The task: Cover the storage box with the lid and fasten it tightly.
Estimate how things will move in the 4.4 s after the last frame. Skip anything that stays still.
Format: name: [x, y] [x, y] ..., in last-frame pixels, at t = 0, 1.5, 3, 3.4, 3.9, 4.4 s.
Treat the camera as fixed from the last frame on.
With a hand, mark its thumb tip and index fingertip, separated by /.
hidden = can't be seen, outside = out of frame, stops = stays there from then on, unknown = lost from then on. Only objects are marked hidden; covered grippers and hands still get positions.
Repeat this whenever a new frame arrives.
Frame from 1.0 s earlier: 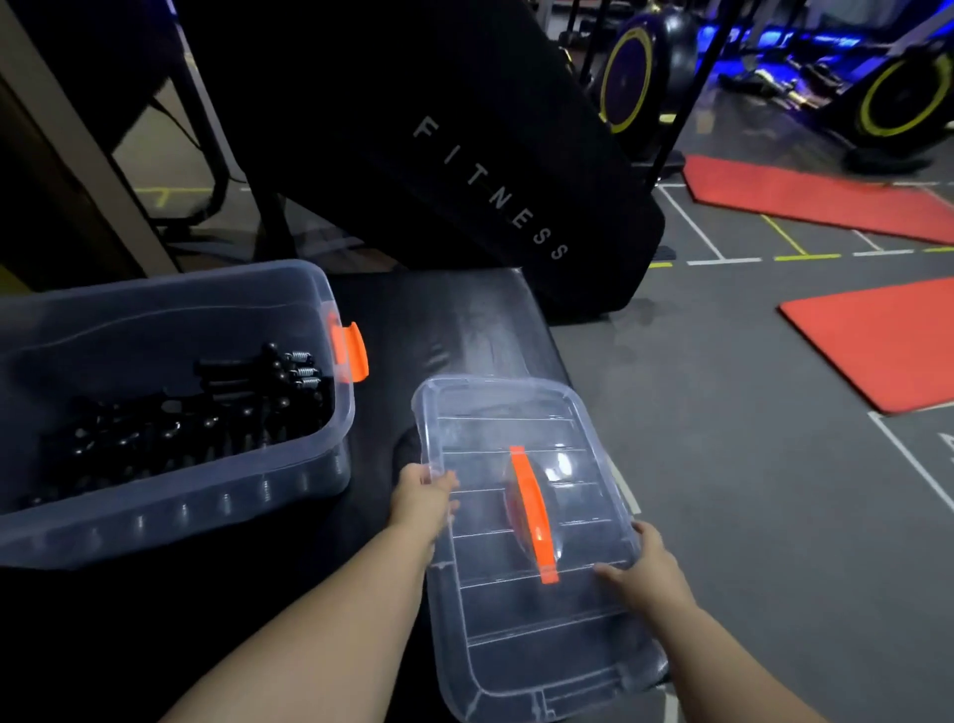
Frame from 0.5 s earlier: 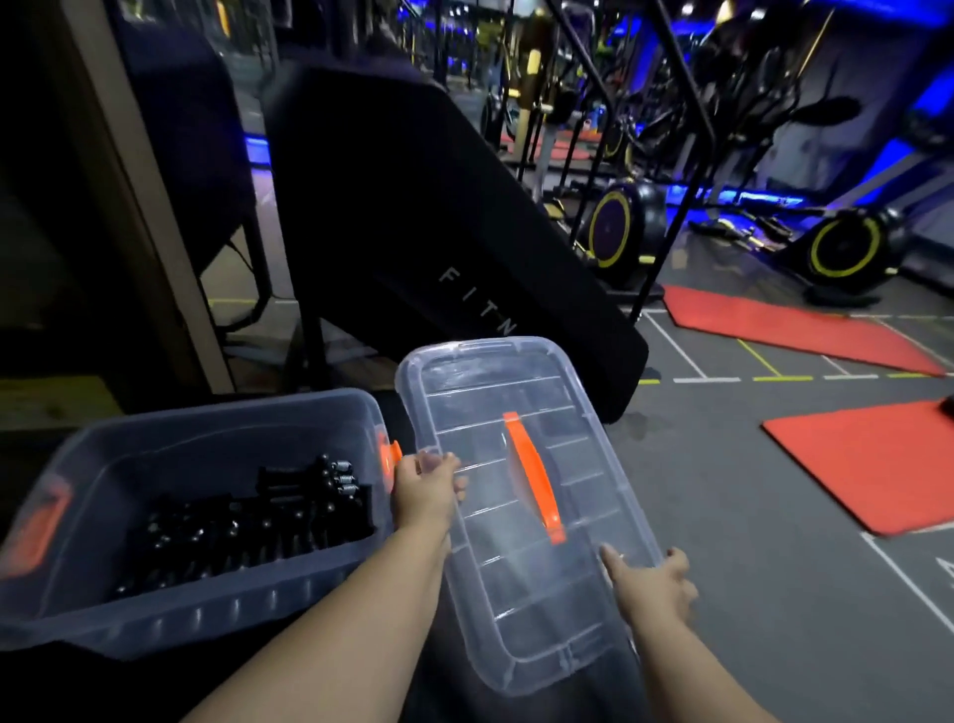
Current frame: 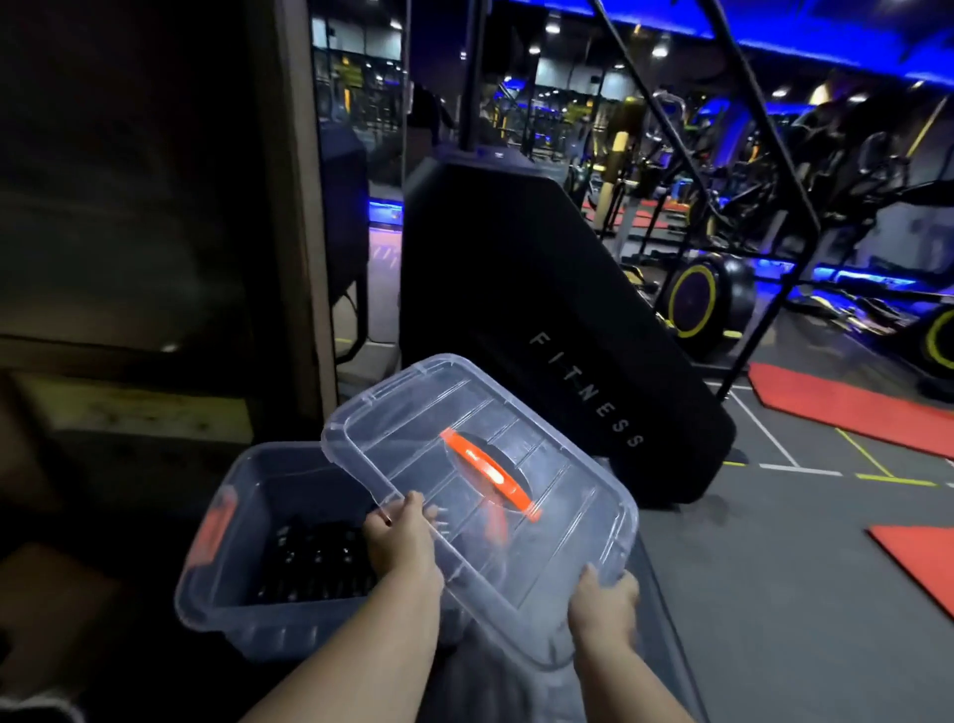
clear plastic lid with orange handle: [484, 489] [358, 523] [359, 524] [360, 523] [361, 521] [440, 522]
clear storage box with orange latches: [335, 549] [335, 549] [361, 550] [361, 547] [361, 547] [438, 550]
left hand: [414, 494]/[407, 499] [196, 576]/[171, 602] [214, 525]/[195, 537] [215, 525]/[195, 537] [217, 525]/[196, 540] [310, 518]/[291, 532]
right hand: [587, 568]/[615, 577] [479, 506]/[495, 489] [477, 507]/[497, 489] [478, 507]/[499, 523] [483, 507]/[496, 519] [556, 515]/[566, 528]

